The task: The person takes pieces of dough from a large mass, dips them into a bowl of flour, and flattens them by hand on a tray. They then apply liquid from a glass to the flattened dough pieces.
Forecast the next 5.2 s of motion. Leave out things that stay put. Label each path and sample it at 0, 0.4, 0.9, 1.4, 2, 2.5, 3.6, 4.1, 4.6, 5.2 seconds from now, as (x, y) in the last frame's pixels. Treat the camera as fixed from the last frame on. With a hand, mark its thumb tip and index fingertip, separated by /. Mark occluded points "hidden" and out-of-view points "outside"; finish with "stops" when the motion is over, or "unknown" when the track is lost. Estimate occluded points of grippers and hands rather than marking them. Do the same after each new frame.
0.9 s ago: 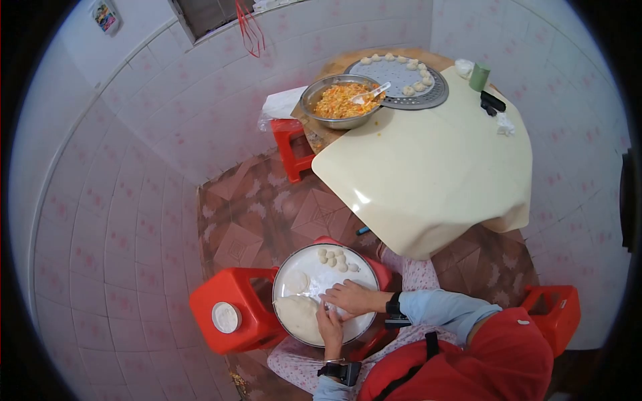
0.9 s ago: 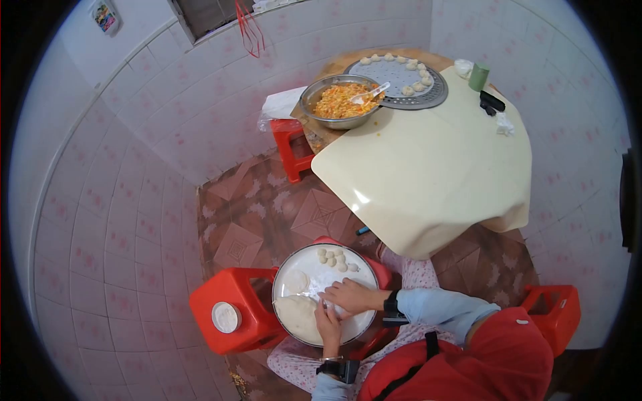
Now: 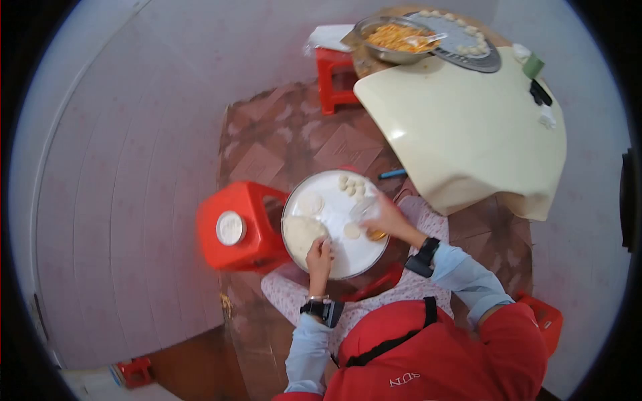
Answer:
clear glass with amber base: (369, 218) (382, 220) (381, 222) (384, 222) (384, 223) (371, 225) (368, 226) (366, 226) (370, 222) (377, 223)
small flattened dough piece: (352, 231) (351, 230) (352, 230) (353, 230) (333, 237) (233, 230) (231, 230) (230, 228) (225, 228) (351, 234)
left hand: (326, 242)/(327, 237) (345, 233)/(342, 229) (347, 235)/(341, 233) (350, 231)/(346, 227) (326, 237)/(324, 231) (228, 229)/(227, 228) (235, 235)/(235, 234) (230, 232)/(228, 229) (230, 229)/(227, 229) (336, 236)/(336, 232)
right hand: (361, 224)/(370, 191) (373, 219)/(386, 192) (372, 223)/(386, 192) (375, 223)/(389, 194) (377, 223)/(387, 195) (364, 228)/(373, 197) (361, 230)/(369, 199) (359, 230)/(367, 198) (363, 227)/(375, 194) (372, 239)/(379, 202)

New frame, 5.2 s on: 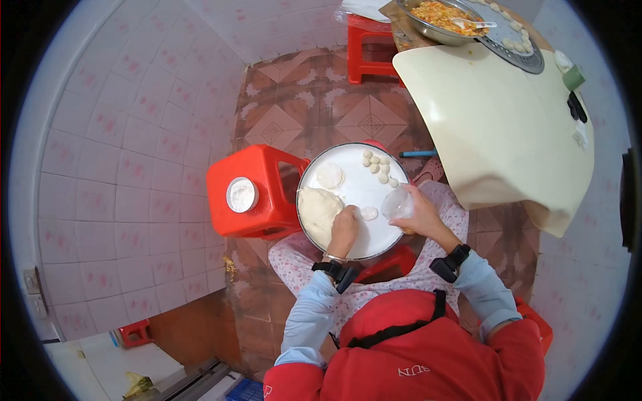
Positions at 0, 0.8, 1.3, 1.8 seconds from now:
clear glass with amber base: (399, 208) (370, 202) (365, 215) (371, 232)
small flattened dough piece: (369, 214) (356, 199) (355, 214) (360, 233)
left hand: (353, 215)/(354, 209) (359, 197)/(351, 191) (360, 217)/(355, 209) (364, 241)/(357, 227)
right hand: (393, 224)/(404, 186) (363, 216)/(354, 184) (359, 227)/(348, 194) (374, 243)/(357, 214)

